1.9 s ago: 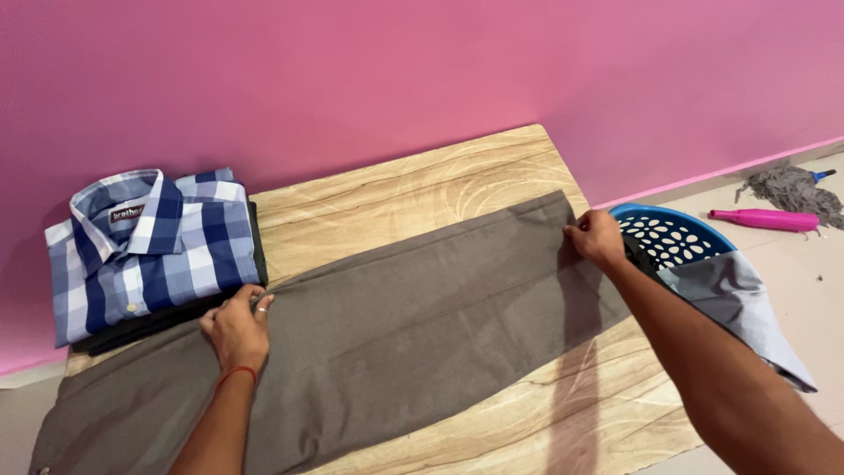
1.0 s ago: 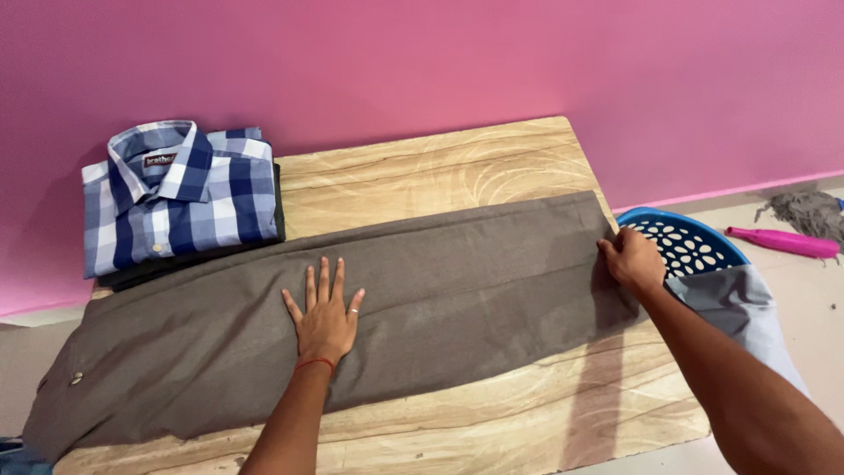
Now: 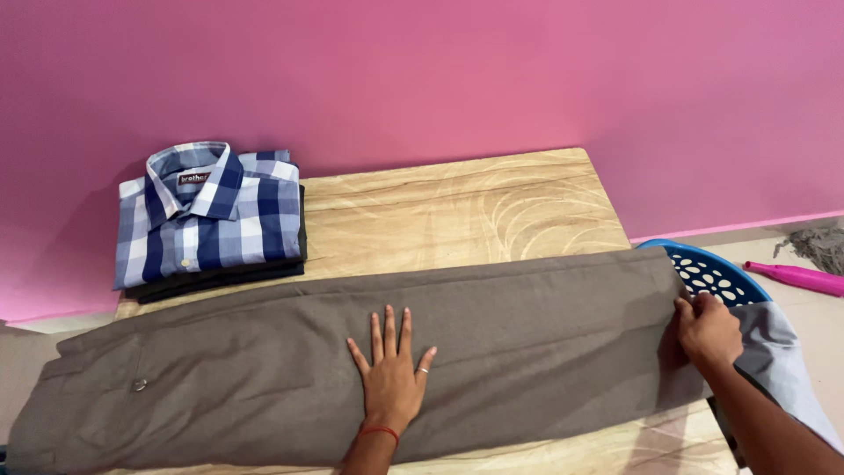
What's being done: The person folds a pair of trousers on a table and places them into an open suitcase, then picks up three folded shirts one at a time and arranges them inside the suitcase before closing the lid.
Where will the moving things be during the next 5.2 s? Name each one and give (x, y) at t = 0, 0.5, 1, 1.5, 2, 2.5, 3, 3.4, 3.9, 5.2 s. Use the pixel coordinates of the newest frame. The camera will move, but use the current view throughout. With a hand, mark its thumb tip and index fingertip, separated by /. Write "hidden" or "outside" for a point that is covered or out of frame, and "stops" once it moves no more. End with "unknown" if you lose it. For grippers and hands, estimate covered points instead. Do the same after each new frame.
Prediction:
grey-brown trousers: (376, 363) (380, 367) (360, 368) (375, 364) (360, 358) (386, 358) (378, 362) (365, 358) (365, 358) (353, 359)
left hand: (433, 350)/(405, 311) (383, 332)/(365, 297) (208, 337)/(193, 310) (118, 341)/(111, 342) (138, 312)/(127, 305) (87, 370)/(51, 381) (93, 361)/(48, 359) (379, 376)/(355, 327) (416, 375)/(392, 325) (503, 311)/(497, 312)
right hand: (678, 300)/(692, 304) (534, 309)/(550, 273) (401, 327)/(405, 290) (381, 290)/(386, 286) (381, 288)/(383, 266) (416, 357)/(422, 327) (421, 366)/(424, 331) (450, 378)/(452, 339) (571, 346)/(581, 307) (545, 338)/(554, 303)

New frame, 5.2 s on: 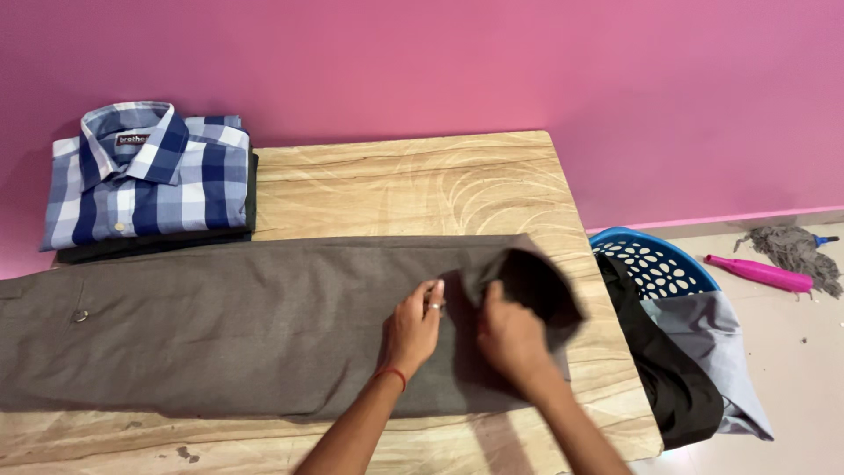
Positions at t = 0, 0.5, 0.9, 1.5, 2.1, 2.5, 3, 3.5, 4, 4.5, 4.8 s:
grey-brown trousers: (290, 330) (276, 335) (276, 330) (277, 330) (277, 333) (276, 332) (304, 346) (285, 351) (256, 355) stops
left hand: (441, 289)/(438, 290) (454, 289)/(426, 272) (452, 272)/(439, 283) (457, 264)/(433, 237) (419, 323)/(405, 277) (370, 323)/(353, 276) (421, 327)/(397, 280) (354, 317)/(344, 290) (380, 307)/(369, 298) (356, 325)/(342, 292) (387, 332)/(374, 291)
right hand: (484, 319)/(497, 285) (497, 329)/(502, 316) (476, 365)/(501, 322) (495, 338)/(503, 316) (506, 320)/(518, 295) (528, 299)/(540, 299) (580, 299)/(597, 302) (535, 288)/(555, 270) (374, 345)/(377, 327) (442, 369)/(459, 329) (414, 345)/(428, 303)

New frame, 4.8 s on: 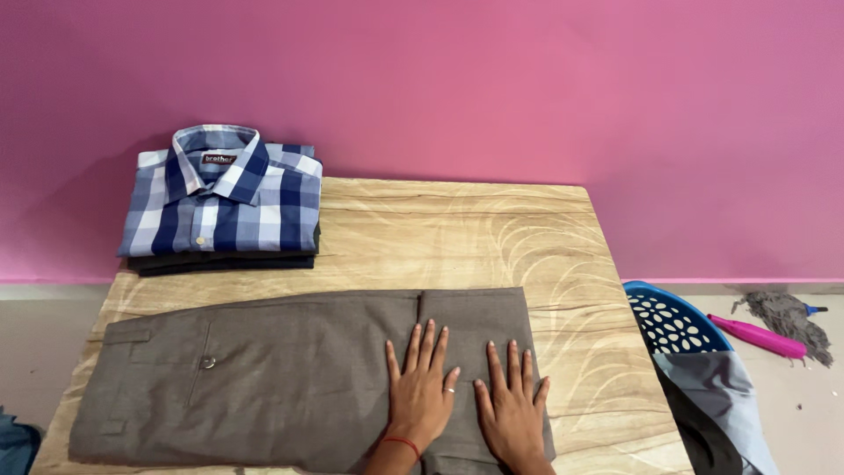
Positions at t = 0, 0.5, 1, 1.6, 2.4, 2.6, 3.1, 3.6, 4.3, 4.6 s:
grey-brown trousers: (310, 383) (310, 383) (310, 383) (328, 382) (264, 374) (249, 380) (201, 395) (236, 393) (277, 380) (278, 384)
left hand: (458, 369)/(445, 328) (456, 363)/(443, 322) (347, 348)/(332, 310) (333, 360)/(318, 322) (121, 311)/(200, 317) (120, 322)/(162, 317) (143, 386)/(135, 341) (200, 390)/(181, 349) (377, 273)/(357, 262) (372, 274)/(358, 265)
right hand: (478, 383)/(491, 343) (477, 375)/(491, 338) (521, 351)/(550, 333) (503, 344)/(510, 317) (163, 369)/(189, 334) (137, 388)/(144, 357) (216, 417)/(229, 364) (270, 420)/(268, 367) (413, 429)/(419, 409) (416, 421)/(412, 404)

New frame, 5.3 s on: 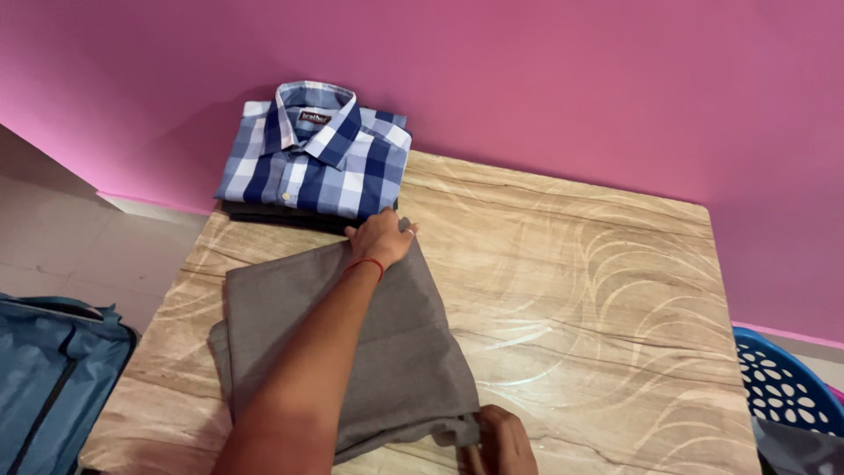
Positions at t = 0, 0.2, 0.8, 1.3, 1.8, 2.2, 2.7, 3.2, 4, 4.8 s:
grey-brown trousers: (346, 343) (344, 343) (343, 345) (344, 356) (353, 350) (354, 352) (394, 343) (437, 289) (404, 353) (401, 356)
left hand: (414, 227)/(394, 221) (412, 237)/(398, 228) (466, 439)/(464, 384) (447, 417)/(462, 379) (452, 424)/(457, 385) (289, 352)/(206, 339) (330, 350)/(314, 351) (324, 266)/(336, 250) (400, 329)/(397, 299) (397, 343)/(385, 302)
right hand: (468, 436)/(483, 417) (474, 438)/(478, 423) (481, 416)/(487, 395) (483, 431)/(480, 420) (486, 420)/(483, 409) (449, 310)/(463, 295) (455, 333)/(460, 311) (526, 302)/(531, 281) (435, 345)/(424, 316) (425, 342)/(432, 298)

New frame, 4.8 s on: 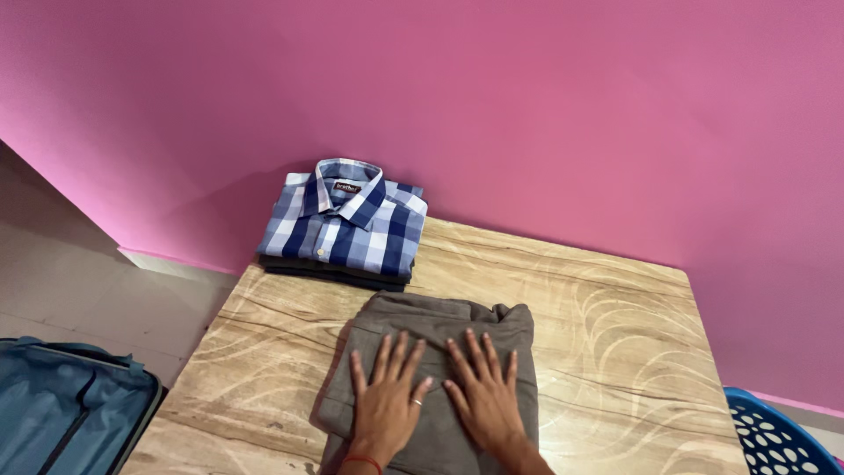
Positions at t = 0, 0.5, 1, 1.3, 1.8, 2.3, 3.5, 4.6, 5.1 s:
grey-brown trousers: (433, 389) (426, 380) (403, 392) (411, 390) (378, 372) (218, 376) (28, 423) (48, 399) (48, 399)
left hand: (430, 376)/(420, 336) (403, 370)/(403, 329) (360, 372)/(288, 359) (370, 394)/(302, 406) (333, 386)/(304, 375) (186, 403)/(160, 406) (52, 450)/(3, 450) (252, 261)/(246, 257) (310, 236)/(282, 246)
right hand: (451, 379)/(458, 336) (479, 390)/(492, 346) (475, 367)/(498, 328) (452, 352)/(480, 328) (418, 350)/(422, 334) (249, 334)/(257, 311) (102, 410)/(68, 395) (285, 239)/(287, 219) (417, 244)/(434, 254)

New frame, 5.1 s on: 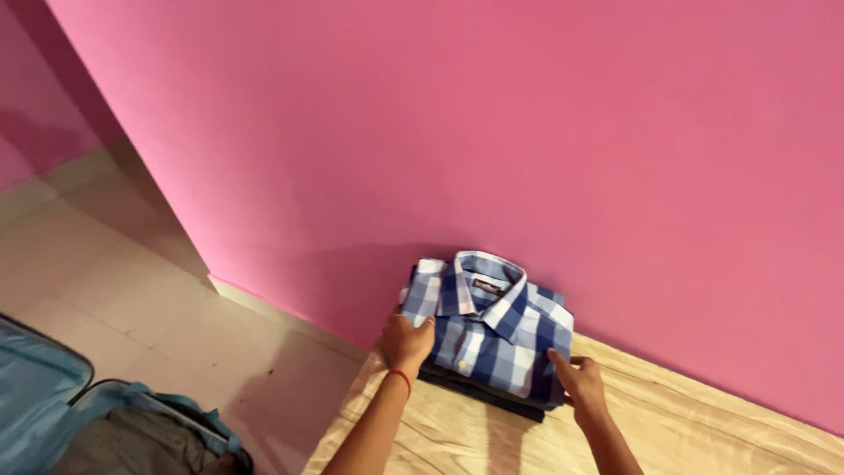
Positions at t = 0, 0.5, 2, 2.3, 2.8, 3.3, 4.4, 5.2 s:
blue and white checked shirt: (488, 330) (494, 328) (454, 303) (297, 355) outside outside outside outside
left hand: (431, 319)/(397, 322) (437, 320)/(407, 328) (381, 281)/(379, 267) (237, 350)/(243, 347) outside outside outside (434, 358)/(406, 342)
right hand: (551, 353)/(563, 365) (554, 351)/(569, 366) (522, 290)/(523, 279) (382, 304)/(384, 293) (208, 420)/(204, 402) outside/(115, 470) (237, 425)/(244, 410) (563, 388)/(573, 377)

